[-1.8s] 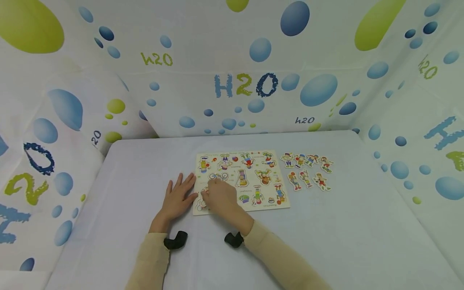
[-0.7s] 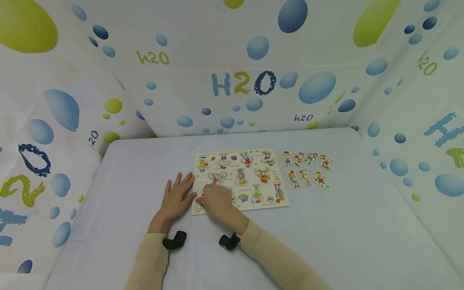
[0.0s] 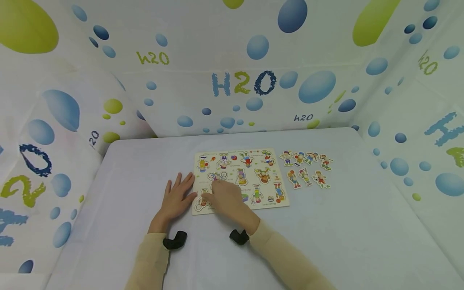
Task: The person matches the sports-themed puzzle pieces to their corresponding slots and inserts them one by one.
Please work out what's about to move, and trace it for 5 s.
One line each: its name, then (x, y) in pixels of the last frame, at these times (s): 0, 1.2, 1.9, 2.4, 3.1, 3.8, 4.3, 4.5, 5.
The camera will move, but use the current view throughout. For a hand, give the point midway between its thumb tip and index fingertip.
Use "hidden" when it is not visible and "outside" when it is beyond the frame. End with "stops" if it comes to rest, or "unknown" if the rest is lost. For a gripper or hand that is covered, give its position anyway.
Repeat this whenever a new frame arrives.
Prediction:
soccer player puzzle piece: (320, 180) (320, 180) (320, 180) (318, 179) (319, 179) (307, 177) (279, 180) (263, 182) (234, 192)
right hand: (204, 196) (306, 167) (317, 175) (314, 178) (315, 177) (305, 177) (275, 181) (259, 183) (231, 190)

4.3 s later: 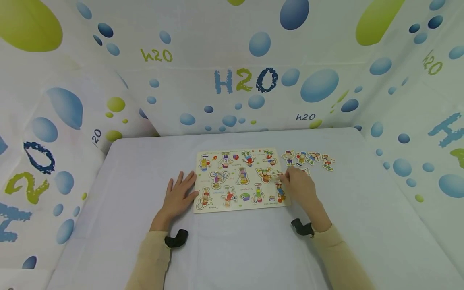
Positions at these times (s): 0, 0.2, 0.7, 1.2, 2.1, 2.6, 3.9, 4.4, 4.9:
soccer player puzzle piece: (281, 178) (265, 180) (236, 190) (228, 195) stops
right hand: (277, 179) (261, 182) (233, 188) (225, 192) (221, 199) (222, 199) (275, 169) (306, 164) (301, 176)

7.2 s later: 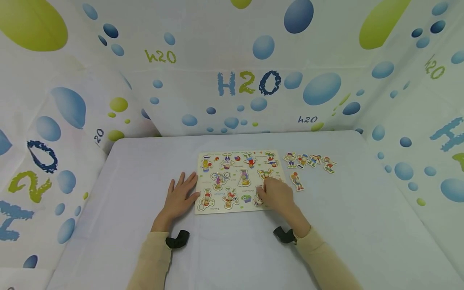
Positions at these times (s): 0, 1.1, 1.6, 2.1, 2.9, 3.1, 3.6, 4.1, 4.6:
right hand: (257, 192) (254, 196) (254, 197) (278, 176) (292, 181) (291, 181) (292, 181) (292, 179) (285, 183)

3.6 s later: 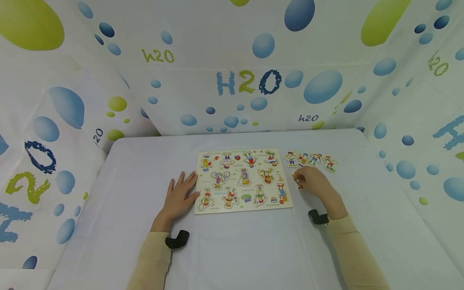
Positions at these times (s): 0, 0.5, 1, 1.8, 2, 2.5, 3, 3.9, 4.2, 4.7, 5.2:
basketball player puzzle piece: (298, 180) (297, 178) (290, 180) (285, 188) (286, 189) (286, 189) (285, 189) (284, 194) stops
right hand: (292, 181) (293, 179) (285, 182) (285, 183) (290, 180) (287, 184) (285, 185) (278, 190) stops

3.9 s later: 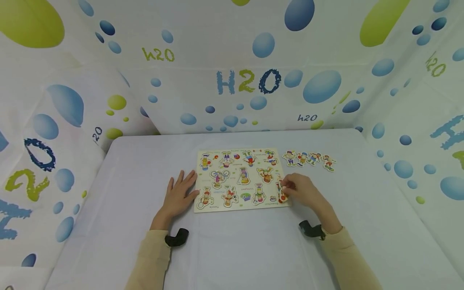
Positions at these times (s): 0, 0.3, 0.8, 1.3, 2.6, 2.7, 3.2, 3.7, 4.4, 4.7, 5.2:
red and green athlete puzzle piece: (328, 163) (328, 163) (328, 163) (328, 163) (326, 161) (327, 161) (327, 161) (314, 156) (276, 153) (274, 158) (271, 157)
right hand: (277, 189) (275, 191) (275, 191) (275, 192) (322, 160) (323, 159) (324, 159) (314, 155) (279, 155) (272, 156) (267, 158)

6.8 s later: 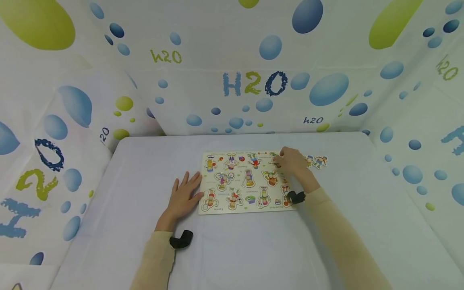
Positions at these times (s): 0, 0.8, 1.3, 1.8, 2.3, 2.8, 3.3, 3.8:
blue and red athlete puzzle piece: (320, 161) (320, 161) (319, 161) (319, 162) (320, 163) (318, 161) (306, 156) (290, 153)
right hand: (273, 157) (313, 153) (314, 160) (315, 161) (317, 162) (316, 160) (304, 156) (287, 154)

